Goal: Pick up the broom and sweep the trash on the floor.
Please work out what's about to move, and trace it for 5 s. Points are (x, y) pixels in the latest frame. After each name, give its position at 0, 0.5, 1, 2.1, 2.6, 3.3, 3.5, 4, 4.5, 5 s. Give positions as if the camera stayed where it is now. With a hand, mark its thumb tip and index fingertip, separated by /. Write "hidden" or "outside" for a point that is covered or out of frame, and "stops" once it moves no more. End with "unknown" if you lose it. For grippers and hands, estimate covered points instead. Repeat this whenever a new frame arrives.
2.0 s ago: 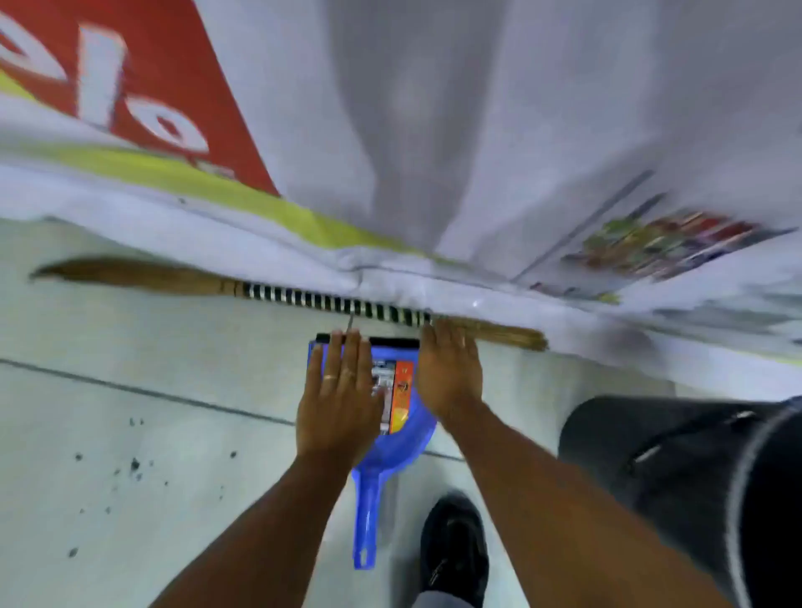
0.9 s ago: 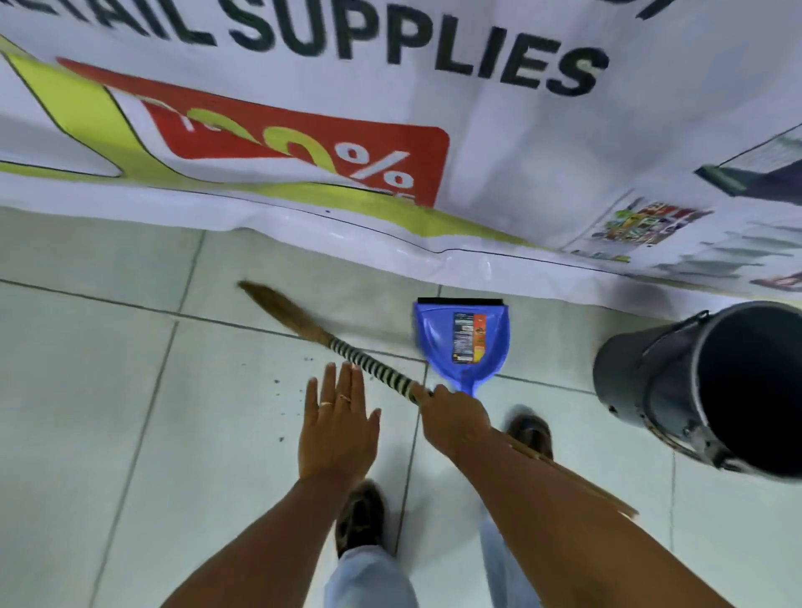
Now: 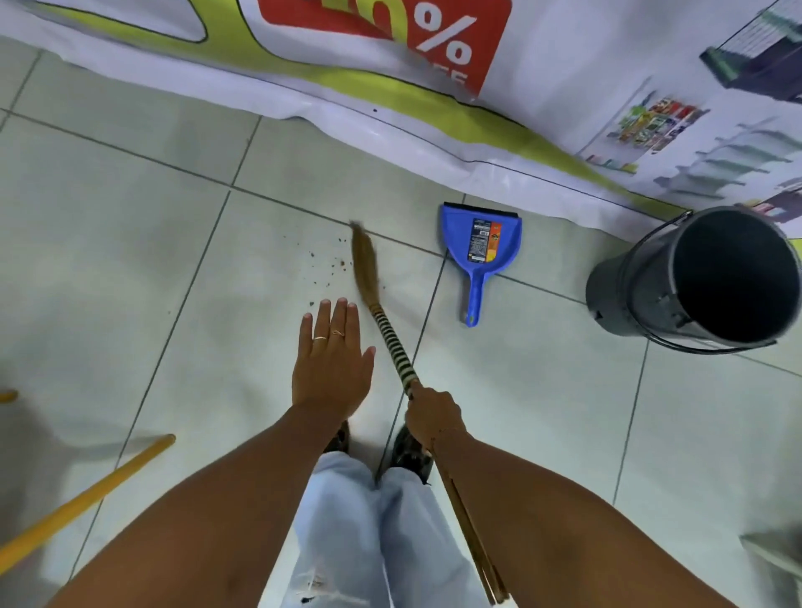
straw broom with striped handle: (397, 353) (360, 348) (306, 405) (334, 254) (257, 290) (129, 367) (138, 391) (195, 441) (153, 424) (173, 370)
small brown trash crumbs: (328, 265) (328, 265) (328, 265) (328, 265) (328, 265) (328, 265) (328, 265) (328, 265) (293, 278) (280, 273)
left hand: (367, 349)/(344, 307) (312, 354)/(284, 310) (275, 373)/(252, 329) (297, 266)/(264, 232) (239, 320)/(204, 286) (56, 403)/(17, 372) (55, 399)/(17, 367) (91, 393)/(58, 356) (84, 394)/(53, 356) (123, 374)/(92, 336)
right hand: (411, 402)/(413, 389) (385, 408)/(391, 380) (333, 450)/(342, 435) (378, 304)/(380, 298) (340, 363)/(333, 323) (176, 392)/(194, 394) (191, 417)/(206, 419) (251, 495)/(268, 479) (201, 452)/(214, 452) (227, 427)/(253, 411)

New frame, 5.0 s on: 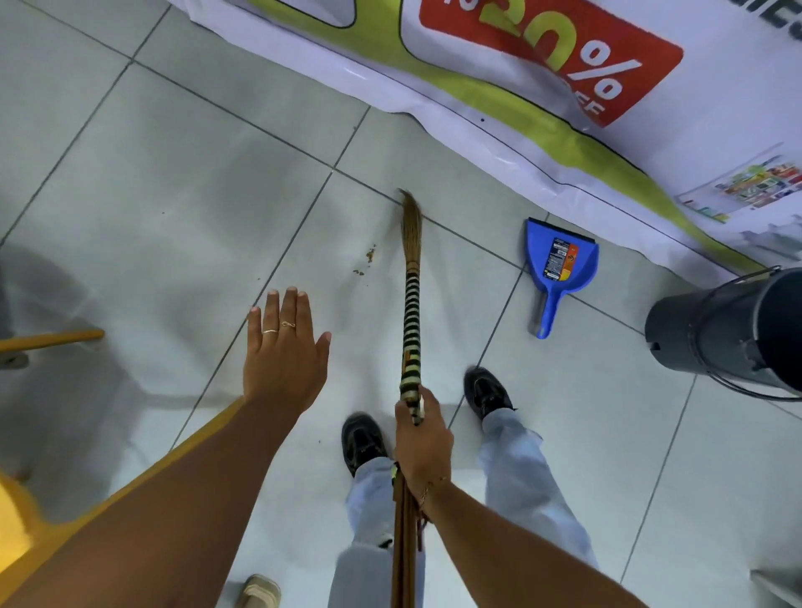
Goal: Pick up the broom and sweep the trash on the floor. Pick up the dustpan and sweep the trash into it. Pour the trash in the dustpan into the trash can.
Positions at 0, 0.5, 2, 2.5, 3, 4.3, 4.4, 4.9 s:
straw broom with striped handle: (411, 341) (614, 242) (481, 243) (438, 295) (436, 352) (565, 284) (619, 301) (719, 335)
blue plastic dustpan: (558, 263) (558, 263) (428, 279) (333, 316) (322, 303) (422, 211) (503, 216) outside
left hand: (321, 336)/(294, 296) (539, 272)/(521, 239) (405, 328)/(389, 311) (303, 355)/(291, 344) (287, 339)/(276, 327) (404, 273)/(390, 256) (471, 267)/(456, 247) (787, 285)/(782, 269)
right hand: (401, 398)/(411, 387) (629, 286)/(629, 289) (492, 278)/(503, 260) (441, 326)/(448, 307) (459, 386)/(457, 365) (577, 347)/(591, 309) (624, 363)/(634, 329) (738, 384)/(732, 359)

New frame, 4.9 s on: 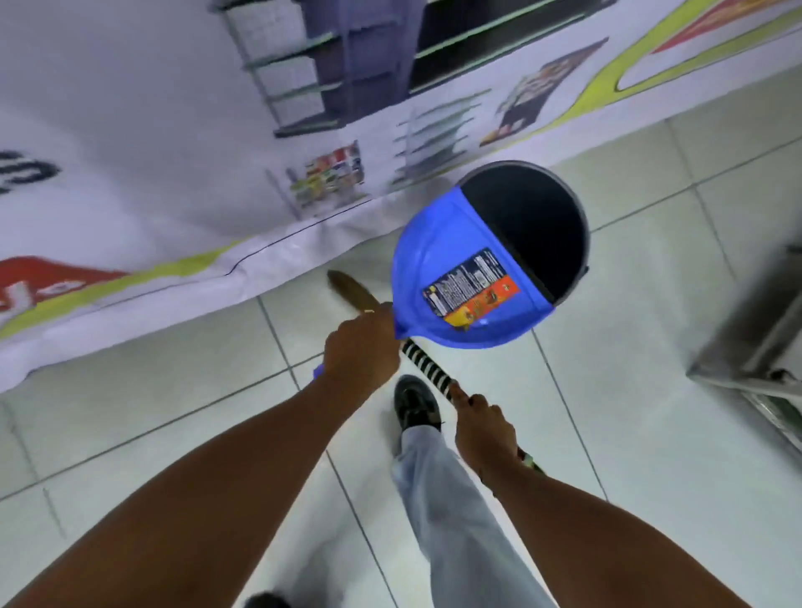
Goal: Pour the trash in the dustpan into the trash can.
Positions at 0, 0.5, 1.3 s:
straw broom with striped handle: (426, 366) (452, 361) (307, 330)
blue plastic dustpan: (461, 278) (540, 231) (192, 353)
left hand: (396, 330)/(387, 301) (489, 259)/(486, 292) (143, 457)/(132, 443)
right hand: (469, 414)/(456, 375) (479, 412)/(473, 370) (320, 346)/(308, 321)

